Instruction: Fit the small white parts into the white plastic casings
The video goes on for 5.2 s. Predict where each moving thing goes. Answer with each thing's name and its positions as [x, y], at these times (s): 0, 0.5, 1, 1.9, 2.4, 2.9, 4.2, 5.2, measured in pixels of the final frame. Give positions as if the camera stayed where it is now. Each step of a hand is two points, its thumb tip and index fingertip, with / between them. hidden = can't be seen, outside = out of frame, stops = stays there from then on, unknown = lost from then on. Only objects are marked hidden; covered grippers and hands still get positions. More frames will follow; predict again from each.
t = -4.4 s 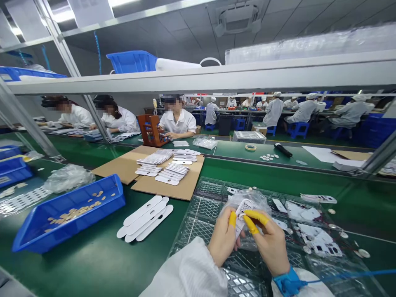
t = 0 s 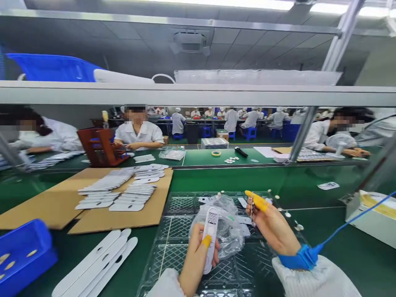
white plastic casing: [210, 238] [201, 238] [207, 235] [212, 240] [207, 223] [269, 202] stops
white plastic casing: hidden hidden hidden hidden hidden [100, 272] [94, 282] [205, 235]
white circuit board with wires: [252, 210] [221, 227] [218, 231] [223, 239] [215, 225] hidden hidden hidden
left hand: [213, 234]/[210, 235] [212, 238]/[213, 236] [214, 238]/[215, 236] [224, 242]/[222, 242] [211, 229]/[208, 225] [212, 231]/[212, 231] [116, 278]/[124, 265] [206, 231]/[210, 232]
right hand: [256, 201]/[251, 196] [226, 224]/[229, 212] [221, 229]/[226, 218] [227, 226]/[225, 227] [225, 229]/[222, 229] [252, 204]/[259, 197] [216, 236]/[210, 231] [216, 236]/[215, 231]

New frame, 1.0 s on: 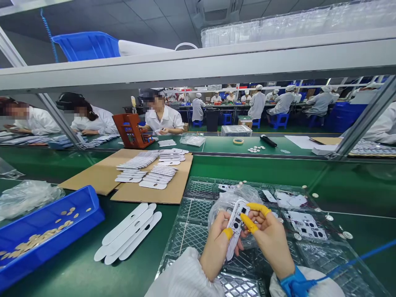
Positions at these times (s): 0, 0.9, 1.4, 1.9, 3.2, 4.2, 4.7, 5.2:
white plastic casing: [236, 229] [244, 236] [236, 214] [343, 203] stops
white plastic casing: hidden hidden hidden [129, 236] [127, 240] [229, 222] [229, 221] [230, 224]
white circuit board with wires: [239, 219] [246, 229] [237, 213] hidden hidden hidden hidden hidden
left hand: [235, 226]/[236, 225] [248, 233]/[244, 232] [233, 217]/[229, 212] [234, 219]/[233, 218] [144, 240]/[150, 231] [226, 217]/[231, 219] [235, 227]/[235, 218] [236, 227]/[235, 220]
right hand: [244, 218]/[249, 208] [252, 217]/[248, 217] [249, 220]/[244, 219] [282, 197]/[289, 191] [235, 223]/[229, 217] [237, 224]/[236, 219] [236, 222]/[241, 214] [272, 211]/[269, 204]

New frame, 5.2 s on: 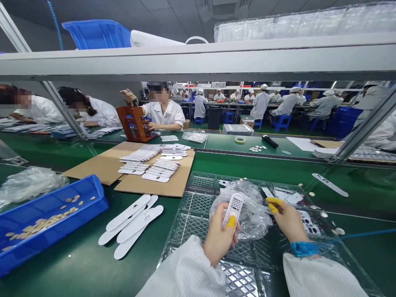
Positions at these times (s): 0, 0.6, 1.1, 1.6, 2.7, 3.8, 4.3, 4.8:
white plastic casing: [232, 215] [229, 223] [210, 217] [225, 229] [241, 220] [265, 173] stops
white circuit board with wires: hidden hidden hidden [303, 209] [244, 217] hidden hidden hidden
left hand: [237, 219]/[235, 213] [235, 215]/[238, 217] [219, 206]/[221, 210] [234, 231]/[238, 216] [248, 227]/[253, 219] [227, 211]/[228, 205] [184, 204]/[186, 197] [139, 238]/[148, 230]

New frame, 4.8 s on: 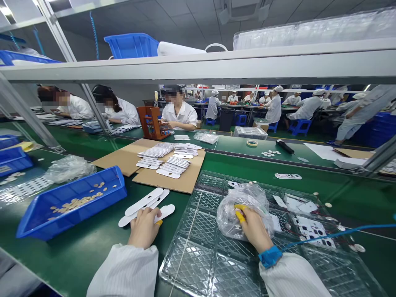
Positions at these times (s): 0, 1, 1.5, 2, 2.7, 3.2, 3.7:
white plastic casing: [144, 221] [235, 211] [238, 210] [241, 210] [245, 220] [247, 223] [254, 235]
white circuit board with wires: hidden hidden hidden hidden [316, 223] outside hidden
left hand: [153, 224]/[161, 218] [234, 208]/[240, 209] [239, 221]/[245, 210] [245, 215]/[245, 213] [249, 214]/[248, 214] [251, 216]/[248, 213] [255, 239]/[261, 228]
right hand: [240, 213]/[234, 208] [243, 214]/[244, 207] [242, 213]/[248, 207] [291, 220]/[283, 214] [319, 225]/[324, 225] outside unknown

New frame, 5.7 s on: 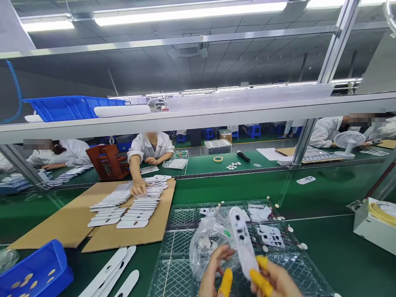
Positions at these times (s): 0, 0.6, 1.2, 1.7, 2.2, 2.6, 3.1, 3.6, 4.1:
white plastic casing: [127, 285] [127, 285] [127, 285] outside outside [243, 270] [261, 271] [253, 268] [257, 266]
small white button: hidden hidden hidden hidden [229, 271] [252, 269] [261, 272] hidden hidden

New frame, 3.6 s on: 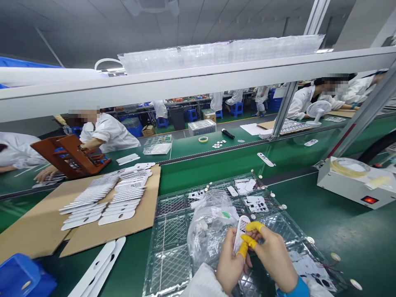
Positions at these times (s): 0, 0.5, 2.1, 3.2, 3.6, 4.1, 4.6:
white plastic casing: [241, 238] [244, 236] [239, 243] [235, 243] [239, 245] [264, 164] [264, 168]
white circuit board with wires: hidden [296, 260] [348, 239] [239, 233] [243, 239] [267, 164] hidden
left hand: [249, 251]/[246, 237] [247, 242]/[246, 243] [247, 241]/[242, 239] [238, 235]/[245, 234] [244, 240]/[250, 243] [243, 240]/[241, 236] [248, 248]/[247, 242]
right hand: [257, 243]/[249, 237] [313, 267]/[301, 263] [352, 234]/[347, 229] [244, 230]/[247, 220] [246, 230]/[242, 228] [276, 158]/[276, 158] [260, 165]/[256, 164]

